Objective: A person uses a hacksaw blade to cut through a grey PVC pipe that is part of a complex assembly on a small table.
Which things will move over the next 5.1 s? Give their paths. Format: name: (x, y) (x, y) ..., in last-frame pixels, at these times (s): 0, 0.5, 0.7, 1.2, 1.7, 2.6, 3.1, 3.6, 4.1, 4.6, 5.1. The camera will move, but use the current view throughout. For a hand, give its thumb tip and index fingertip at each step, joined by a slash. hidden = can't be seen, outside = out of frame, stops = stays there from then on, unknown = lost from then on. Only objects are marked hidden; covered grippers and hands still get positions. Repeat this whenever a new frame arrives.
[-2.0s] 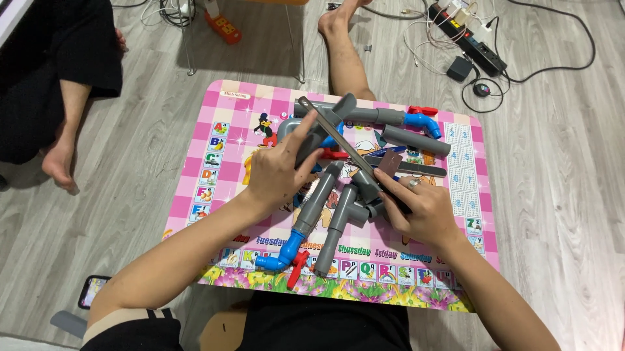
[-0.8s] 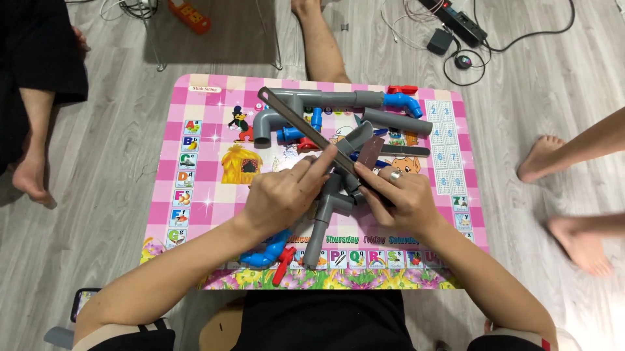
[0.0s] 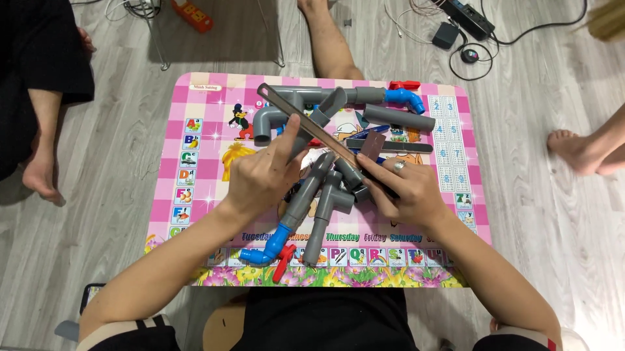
grey PVC pipe with slanted tip: (311, 125) (336, 145) (306, 120) (333, 145) (333, 142) (321, 136) (316, 130) (333, 139) (321, 124) (320, 131) (319, 133)
left hand: (306, 151)/(310, 121) (322, 163)/(323, 132) (303, 147)/(292, 113) (319, 159)/(333, 135) (313, 154)/(334, 132) (304, 149)/(324, 125) (307, 147)/(321, 121) (314, 153)/(329, 129) (307, 145)/(318, 118) (311, 154)/(300, 138) (312, 156)/(303, 141)

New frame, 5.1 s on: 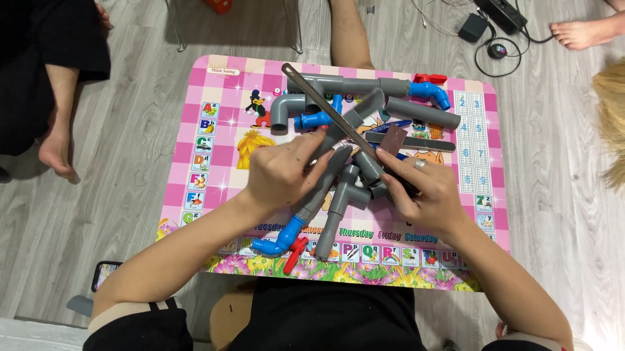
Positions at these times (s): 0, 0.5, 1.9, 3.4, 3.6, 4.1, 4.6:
long flat metal file with dark handle: (347, 129) (365, 120) (354, 169) (350, 155) (350, 155) (347, 146) (348, 136)
grey PVC pipe with slanted tip: (342, 127) (319, 109) (319, 148) stops
left hand: (333, 150)/(325, 134) (315, 132)/(302, 116) (350, 171)/(348, 154) (329, 135)/(324, 141) (327, 132)/(322, 139) (313, 120)/(310, 128) (289, 103)/(289, 113)
right hand: (387, 172)/(374, 153) (393, 169)/(385, 148) (383, 181)/(376, 170) (395, 171)/(381, 163) (397, 167)/(381, 162) (399, 165)/(382, 158) (404, 157)/(387, 151)

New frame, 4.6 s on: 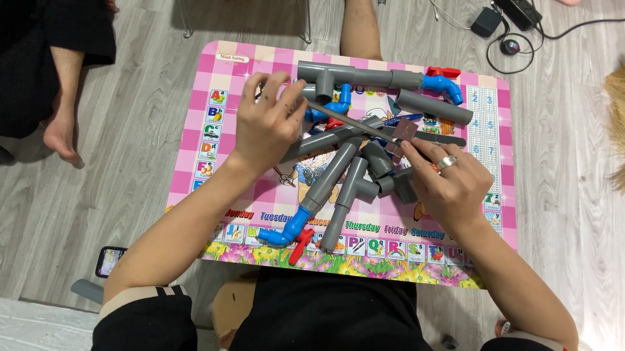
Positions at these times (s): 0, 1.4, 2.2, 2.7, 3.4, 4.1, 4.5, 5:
long flat metal file with dark handle: (363, 127) (379, 120) (384, 122) (384, 122) (386, 123) (387, 122) (393, 124) (394, 120)
left hand: (303, 90)/(303, 101) (269, 86)/(263, 85) (267, 85)/(263, 89) (270, 81)/(265, 87) (268, 84)/(262, 90) (263, 78)/(254, 90) (250, 96)/(251, 75) (278, 85)/(261, 90)
right hand: (420, 150)/(403, 143) (427, 140)/(413, 138) (427, 142)/(417, 139) (427, 142)/(418, 139) (428, 143)/(420, 139) (430, 142)/(421, 137) (434, 144)/(428, 136) (437, 138)/(425, 138)

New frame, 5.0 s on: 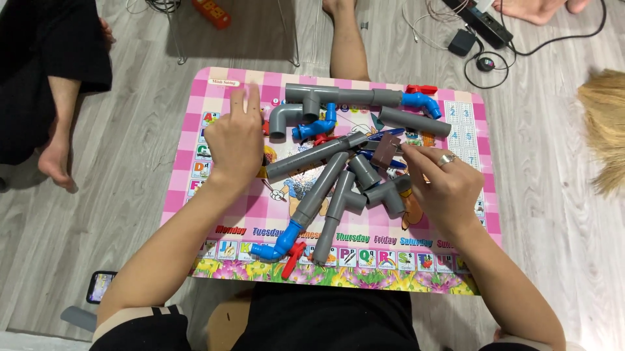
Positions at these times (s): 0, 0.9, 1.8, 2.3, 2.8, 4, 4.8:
long flat metal file with dark handle: (374, 134) (374, 135) (373, 130) (364, 138) (363, 133) (354, 140) (357, 140)
grey PVC pipe with slanted tip: (315, 154) (315, 154) (319, 153) (328, 140) (326, 122) (329, 117) (335, 118)
left hand: (266, 106)/(250, 111) (284, 109)/(267, 114) (310, 148)/(312, 141) (318, 159)/(320, 137) (312, 144)/(312, 122) (314, 150)/(330, 120) (316, 152)/(343, 127)
right hand: (414, 149)/(403, 149) (411, 150)/(403, 148) (416, 153)/(411, 146) (404, 160)/(401, 147) (402, 168)/(394, 149) (391, 177)/(373, 149) (391, 178)/(376, 149)

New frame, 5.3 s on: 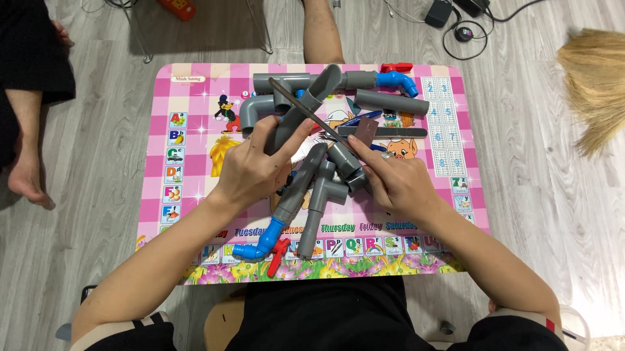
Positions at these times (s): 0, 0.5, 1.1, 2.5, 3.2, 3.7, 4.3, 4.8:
grey PVC pipe with slanted tip: (304, 106) (300, 108) (301, 109) (307, 109) (307, 107) (308, 109) (305, 109) (318, 120)
left hand: (285, 147)/(311, 121) (282, 143)/(308, 113) (281, 141)/(305, 113) (286, 142)/(307, 112) (284, 141)/(306, 113) (282, 144)/(304, 111) (284, 149)/(305, 126) (293, 154)/(321, 141)

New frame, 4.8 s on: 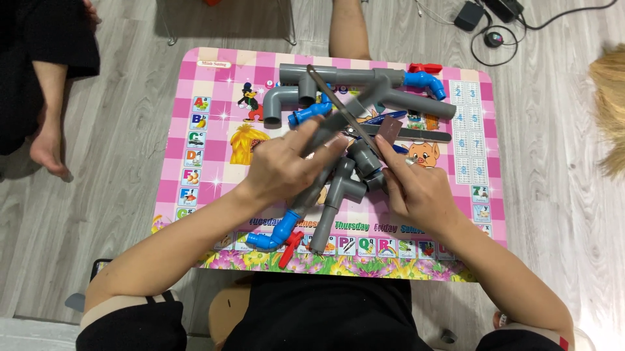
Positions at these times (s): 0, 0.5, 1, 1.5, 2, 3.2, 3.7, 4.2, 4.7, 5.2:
grey PVC pipe with slanted tip: (345, 116) (334, 105) (351, 122) (348, 121) (335, 108) (330, 104) (349, 120) (345, 123) (345, 122) (352, 128)
left hand: (316, 149)/(348, 138) (312, 143)/(339, 133) (317, 145)/(352, 144) (316, 147)/(347, 139) (317, 150)/(345, 138) (310, 142)/(330, 123) (316, 147)/(347, 139) (320, 152)/(349, 143) (321, 155)/(349, 139) (325, 154)/(350, 135)

